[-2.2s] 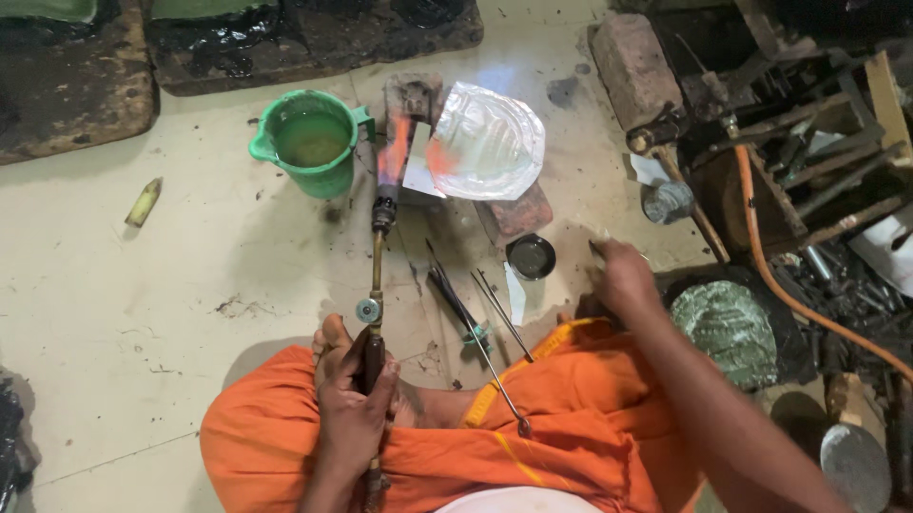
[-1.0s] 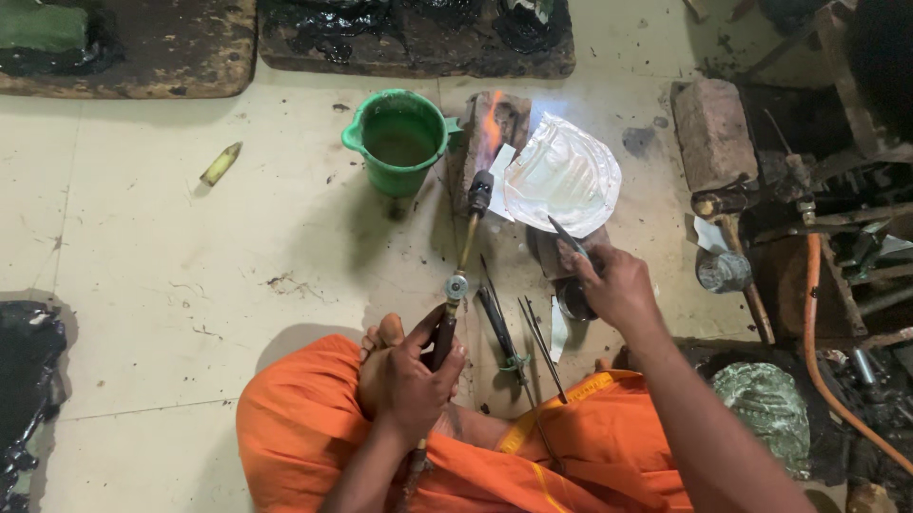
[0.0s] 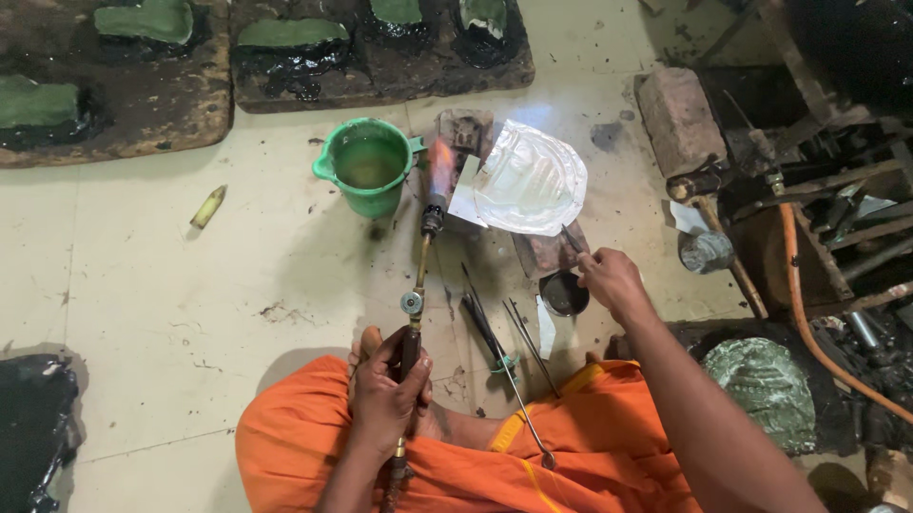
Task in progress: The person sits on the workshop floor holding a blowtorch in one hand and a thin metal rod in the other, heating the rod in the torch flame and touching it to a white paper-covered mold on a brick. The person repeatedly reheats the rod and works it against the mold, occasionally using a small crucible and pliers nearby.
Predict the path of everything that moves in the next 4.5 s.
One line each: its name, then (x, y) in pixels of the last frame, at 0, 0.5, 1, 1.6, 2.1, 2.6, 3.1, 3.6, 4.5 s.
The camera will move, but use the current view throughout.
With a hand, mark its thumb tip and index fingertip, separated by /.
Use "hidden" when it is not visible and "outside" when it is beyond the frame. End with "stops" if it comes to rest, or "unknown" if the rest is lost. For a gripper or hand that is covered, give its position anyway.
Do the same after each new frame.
brass gas blowtorch: (418, 292) (419, 290) (417, 292) (415, 291) (427, 291) (492, 236) (477, 213) (506, 220) (512, 240)
embossed silver sheet: (525, 180) (525, 180) (526, 176) (543, 209) (542, 204) (568, 206) (568, 206) (564, 211) (571, 221)
blue-handled pliers: (579, 252) (580, 265) (571, 236) (628, 245) (619, 243) (485, 302) (486, 270) (509, 293) (559, 316)
left hand: (430, 360)/(427, 344) (429, 359)/(426, 347) (428, 358)/(426, 347) (428, 357)/(425, 352) (436, 356)/(433, 337) (482, 294)/(479, 265) (473, 265)/(473, 245) (493, 268)/(492, 247) (497, 290)/(490, 256)
right hand: (582, 257)/(587, 270) (586, 268)/(587, 280) (575, 241)/(571, 257) (632, 244)/(628, 251) (624, 245)/(623, 256) (494, 307)/(482, 318) (485, 265)/(475, 271) (507, 298)/(493, 301) (557, 331)/(544, 338)

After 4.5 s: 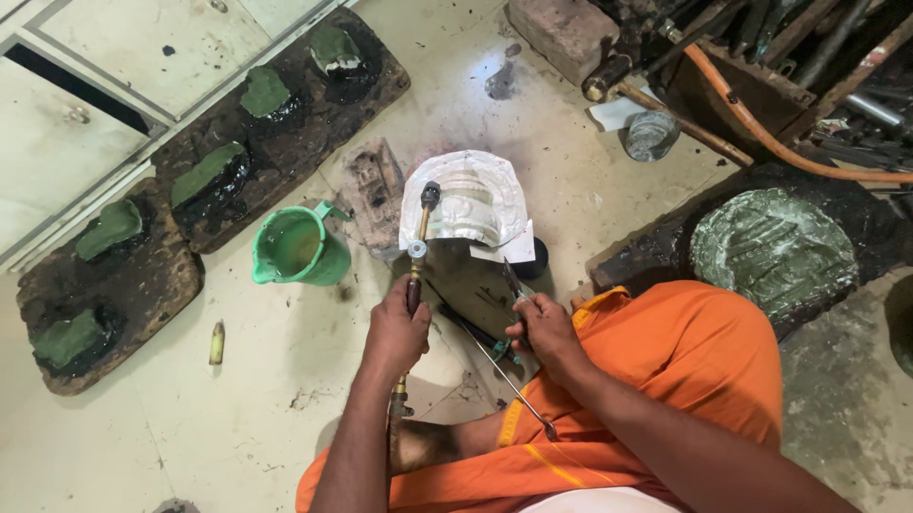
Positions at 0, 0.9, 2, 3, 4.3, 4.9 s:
right hand: (521, 301)/(515, 312) (525, 296)/(525, 306) (528, 296)/(525, 307) (528, 289)/(523, 302) (526, 291)/(520, 302) (522, 268)/(514, 279)

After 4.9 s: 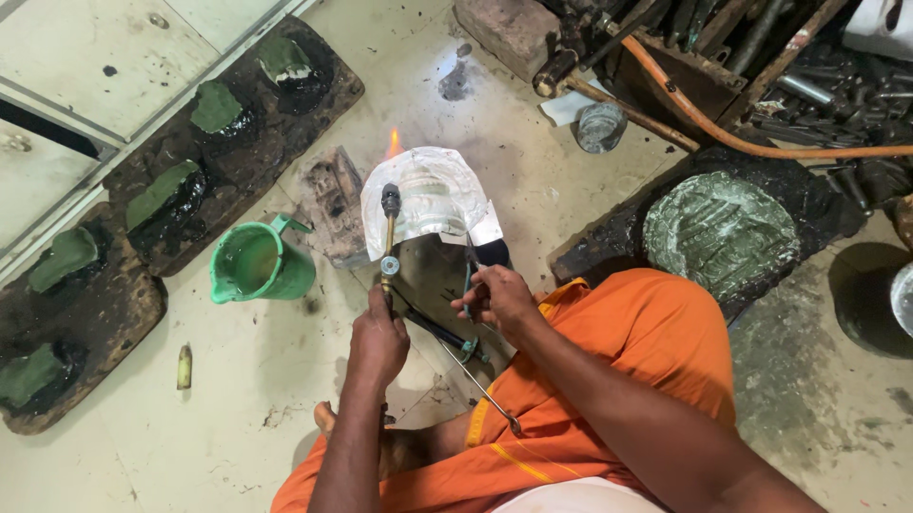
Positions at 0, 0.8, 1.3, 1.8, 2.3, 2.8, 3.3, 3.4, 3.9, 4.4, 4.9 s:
brass gas blowtorch: (388, 264) (386, 254) (412, 236) (413, 238) (417, 237) (414, 240) (407, 239) (399, 240) (324, 366) (282, 446) (279, 457)
blue-handled pliers: (471, 278) (471, 261) (483, 269) (485, 265) (487, 262) (485, 264) (486, 263) (486, 264) (580, 215) (464, 284) (430, 255)
left hand: (395, 318)/(380, 284) (392, 304)/(381, 273) (412, 287)/(404, 260) (411, 289)/(404, 268) (413, 296)/(406, 269) (415, 298)/(406, 270) (408, 293)/(396, 255) (402, 293)/(387, 254) (355, 418)/(350, 400) (328, 488)/(322, 470) (325, 496)/(319, 478)
right hand: (481, 268)/(474, 279) (477, 263)/(472, 271) (487, 278)/(482, 289) (489, 273)/(484, 287) (490, 268)/(486, 286) (490, 268)/(485, 284) (491, 270)/(485, 285) (491, 273)/(486, 286) (589, 232)/(597, 228) (495, 289)/(493, 303) (445, 260)/(446, 274)

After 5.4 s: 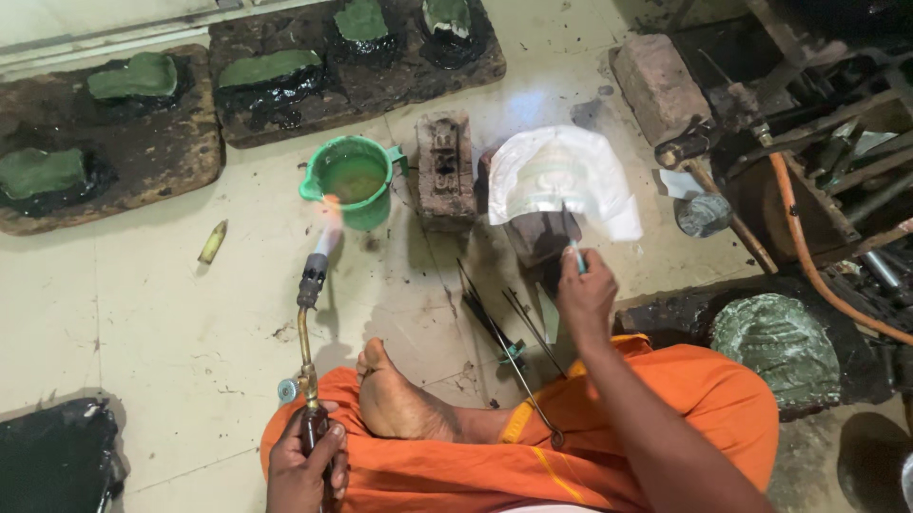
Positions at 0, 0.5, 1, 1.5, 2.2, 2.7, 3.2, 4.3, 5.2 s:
embossed silver sheet: (561, 178) (541, 170) (539, 178) (538, 188) stops
blue-handled pliers: (575, 245) (551, 238) (544, 253) (543, 268) (541, 279) (666, 309) (657, 312) stops
long metal tweezers: (534, 331) (534, 331) (534, 331) (534, 331) (534, 331) (534, 331) (524, 317) (592, 288) (586, 233)
right hand: (571, 247)/(569, 260) (552, 251)/(565, 255) (540, 273)/(551, 278) (538, 285)/(550, 289) (543, 299)/(555, 302) (673, 321)/(691, 321) (532, 334)/(537, 326) (616, 294)/(616, 289) (647, 259)/(621, 232)

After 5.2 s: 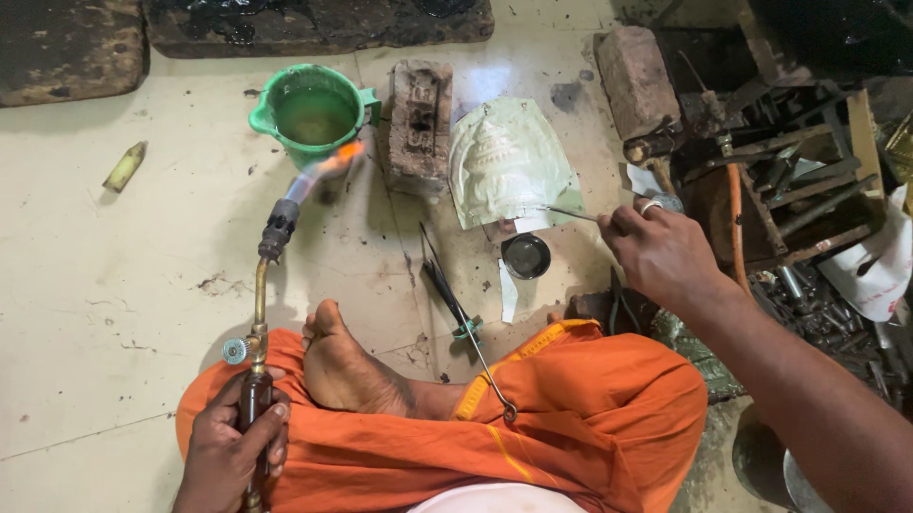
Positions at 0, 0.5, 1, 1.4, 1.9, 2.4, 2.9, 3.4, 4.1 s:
long metal tweezers: (573, 214) (569, 213) (572, 206) (566, 206) (568, 203) (583, 248) (599, 216) (590, 205) (590, 203)
right hand: (626, 248)/(604, 217) (613, 239)/(600, 215) (618, 227)/(608, 208) (617, 224)/(601, 210) (617, 204)/(601, 207) (633, 260)/(614, 245) (636, 249)/(620, 228) (628, 225)/(613, 215) (627, 220)/(612, 210)

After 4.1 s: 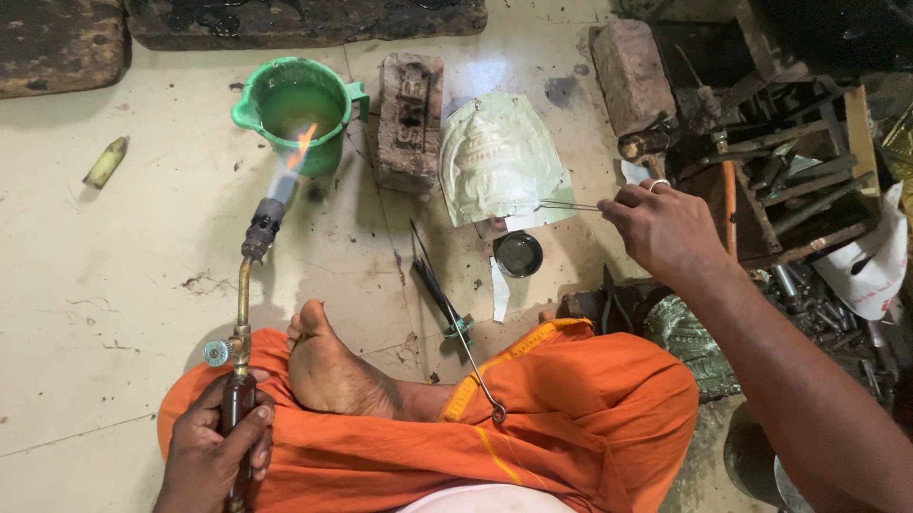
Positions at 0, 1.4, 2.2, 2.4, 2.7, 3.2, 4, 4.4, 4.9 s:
long metal tweezers: (573, 207) (565, 207) (577, 213) (580, 215) (574, 214) (572, 213) (555, 258) (583, 222) (565, 212)
right hand: (618, 220)/(604, 208) (609, 214)/(595, 207) (622, 260)/(611, 242) (621, 237)/(614, 224) (613, 233)/(606, 221) (615, 232)/(608, 224) (573, 268)/(568, 264) (633, 249)/(623, 233) (614, 231)/(595, 214)

